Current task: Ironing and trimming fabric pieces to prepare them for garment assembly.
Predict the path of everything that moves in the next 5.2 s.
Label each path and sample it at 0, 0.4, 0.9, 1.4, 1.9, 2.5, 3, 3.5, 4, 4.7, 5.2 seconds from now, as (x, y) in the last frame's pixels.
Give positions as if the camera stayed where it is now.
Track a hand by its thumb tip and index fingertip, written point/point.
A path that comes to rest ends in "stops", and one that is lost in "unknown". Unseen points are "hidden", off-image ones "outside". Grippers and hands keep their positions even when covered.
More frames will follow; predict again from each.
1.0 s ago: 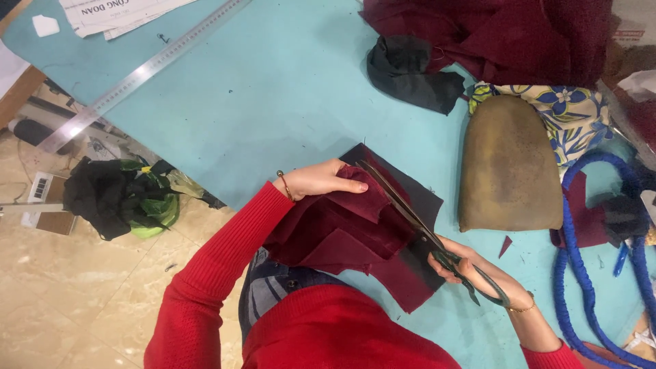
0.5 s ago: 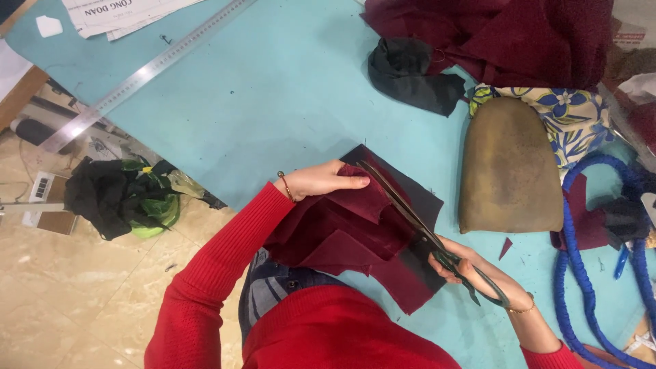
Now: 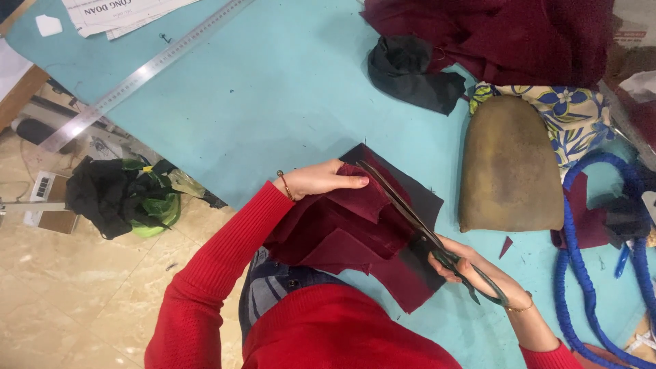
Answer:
right hand: (461, 259)/(408, 242) (461, 259)/(411, 257) (458, 258)/(405, 238) (456, 258)/(407, 230) (454, 261)/(409, 226) (453, 258)/(406, 226) (450, 259)/(406, 223) (452, 257)/(403, 230) (452, 258)/(406, 228) (452, 261)/(404, 229) (447, 261)/(405, 229)

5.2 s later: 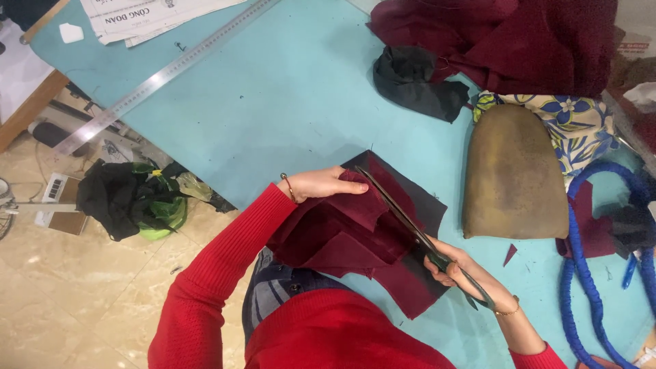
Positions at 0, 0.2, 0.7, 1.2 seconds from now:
left hand: (367, 188)/(371, 197) (362, 186)/(364, 191) (359, 185)/(365, 188) (359, 187)/(357, 192)

